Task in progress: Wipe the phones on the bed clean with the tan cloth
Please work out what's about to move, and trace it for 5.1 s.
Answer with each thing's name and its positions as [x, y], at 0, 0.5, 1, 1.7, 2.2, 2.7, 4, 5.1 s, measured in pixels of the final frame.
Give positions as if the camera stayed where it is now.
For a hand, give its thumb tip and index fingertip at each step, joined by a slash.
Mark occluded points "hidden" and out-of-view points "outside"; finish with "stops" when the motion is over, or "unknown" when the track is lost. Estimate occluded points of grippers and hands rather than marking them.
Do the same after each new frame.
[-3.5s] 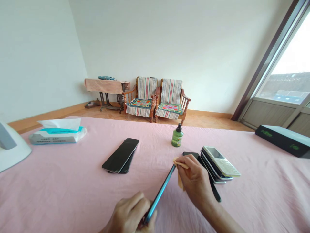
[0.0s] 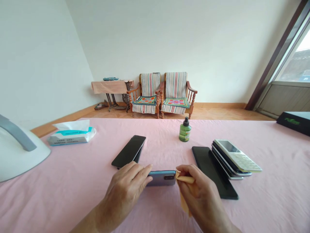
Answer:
iridescent blue smartphone: [154, 179] [158, 180] [159, 181] [158, 181] [159, 178] [160, 178] [161, 176] [163, 174]
tan cloth: [185, 191] [174, 185] [176, 186] [172, 188] [184, 191] [184, 193] [180, 192] [185, 204]
left hand: [150, 176]/[154, 166] [153, 182]/[157, 174] [155, 181]/[157, 175] [155, 181]/[156, 177] [155, 178]/[155, 175] [155, 177]/[155, 172] [154, 178]/[162, 167] [152, 177]/[160, 170]
right hand: [180, 179]/[176, 177] [177, 184]/[168, 185] [176, 184]/[168, 187] [176, 185]/[166, 189] [182, 175]/[180, 178] [180, 176]/[178, 181] [181, 175]/[178, 183] [187, 183]/[179, 189]

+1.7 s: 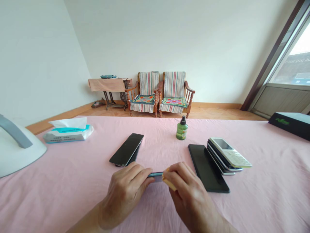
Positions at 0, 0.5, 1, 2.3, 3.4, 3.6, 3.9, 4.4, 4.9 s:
iridescent blue smartphone: [155, 177] [156, 174] [157, 174] [158, 172] [160, 169] [161, 169] [158, 169] stops
tan cloth: [169, 183] [179, 186] [180, 188] [176, 187] [180, 197] [181, 202] [180, 197] [161, 184] [170, 176]
left hand: [152, 176]/[154, 173] [152, 174]/[152, 171] [152, 173]/[153, 168] [151, 174]/[159, 163] [149, 172]/[157, 165] [151, 178]/[160, 170] [153, 185]/[160, 178] stops
right hand: [172, 180]/[163, 184] [178, 170]/[176, 174] [176, 172]/[174, 176] [178, 171]/[174, 178] [182, 178]/[175, 184] [184, 186]/[172, 178] [184, 186]/[171, 174] [171, 195]/[158, 188] [174, 190]/[164, 186]

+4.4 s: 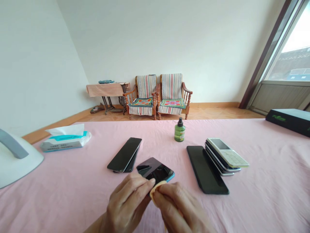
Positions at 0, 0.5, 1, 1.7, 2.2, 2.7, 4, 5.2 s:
iridescent blue smartphone: [155, 172] [154, 174] [154, 174] [157, 174] [154, 171] [157, 173] [158, 179] [155, 176]
tan cloth: [157, 189] [166, 180] [169, 181] [176, 192] [168, 197] [171, 190] [167, 186] [178, 176]
left hand: [149, 190]/[156, 183] [150, 192]/[157, 185] [150, 191]/[156, 184] [146, 191]/[151, 184] [152, 192]/[158, 184] [150, 193]/[157, 189] [145, 197]/[149, 199] [144, 183]/[146, 186]
right hand: [167, 200]/[154, 194] [171, 195]/[160, 191] [174, 191]/[164, 188] [174, 176]/[173, 176] [169, 189]/[165, 190] [174, 181]/[168, 181] [173, 176]/[165, 173] [179, 169]/[173, 164]

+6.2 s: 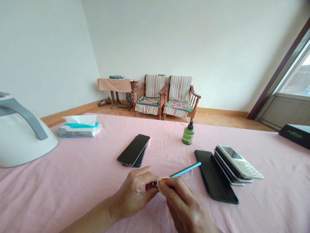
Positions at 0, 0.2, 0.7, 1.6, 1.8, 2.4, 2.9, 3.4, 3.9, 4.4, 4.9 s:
iridescent blue smartphone: [177, 175] [177, 174] [178, 174] [169, 173] [169, 173] [170, 169] [170, 169] [169, 173] [173, 173] [174, 168] [168, 165]
tan cloth: [161, 183] [164, 182] [165, 180] [195, 172] [187, 175] [198, 173] [196, 178] [203, 192] [206, 189] [206, 188] [199, 194]
left hand: [161, 187]/[163, 187] [161, 186]/[163, 185] [159, 185]/[163, 186] [155, 179]/[156, 182] [155, 179]/[157, 182] [155, 172]/[151, 178] [154, 174]/[153, 172] [152, 164]/[150, 166] [150, 187]/[156, 154] [155, 174]/[153, 151] [152, 161]/[153, 162]
right hand: [170, 196]/[159, 185] [171, 195]/[159, 184] [173, 193]/[162, 183] [196, 168]/[189, 164] [192, 171]/[183, 169] [198, 161]/[194, 163] [197, 165]/[192, 159] [190, 171]/[193, 177] [195, 167]/[197, 173] [196, 166]/[200, 174] [190, 171]/[190, 180]

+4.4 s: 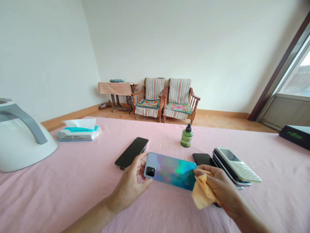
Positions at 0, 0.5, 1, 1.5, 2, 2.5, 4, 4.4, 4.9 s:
iridescent blue smartphone: [170, 172] [164, 168] [162, 174] [172, 195] [172, 198] [172, 197] [172, 200] [171, 203] [171, 203]
tan cloth: [203, 192] [196, 198] [201, 208] [187, 176] [176, 184] [174, 175] [168, 170] [166, 176] [166, 170]
left hand: [152, 177]/[150, 155] [148, 164]/[150, 165] [153, 167]/[155, 166] [170, 179]/[169, 179] [170, 185]/[169, 174] [169, 184]/[168, 175] [166, 190]/[167, 177] stops
right hand: [192, 169]/[197, 177] [186, 174]/[187, 184] [183, 187]/[185, 191] [182, 165]/[181, 168] [174, 173]/[169, 175] [174, 172]/[168, 174] [172, 174]/[161, 173] [169, 174]/[158, 174] [169, 174]/[159, 174]

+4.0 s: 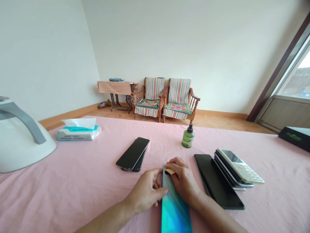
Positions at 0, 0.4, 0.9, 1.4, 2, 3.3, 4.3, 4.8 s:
tan cloth: [170, 172] [168, 177] [168, 172] [176, 171] [175, 179] [170, 172] [173, 175] [181, 173]
left hand: [168, 192]/[169, 178] [169, 191]/[168, 180] [169, 192]/[168, 180] [166, 193]/[169, 183] [172, 206]/[168, 168] [176, 209]/[168, 169] [176, 207]/[169, 169] [175, 205]/[171, 171]
right hand: [174, 175]/[163, 174] [171, 175]/[160, 176] [171, 175]/[161, 175] [179, 173]/[172, 173] [175, 178]/[169, 183] [174, 173]/[168, 176] [175, 176]/[169, 179] [183, 175]/[177, 177]

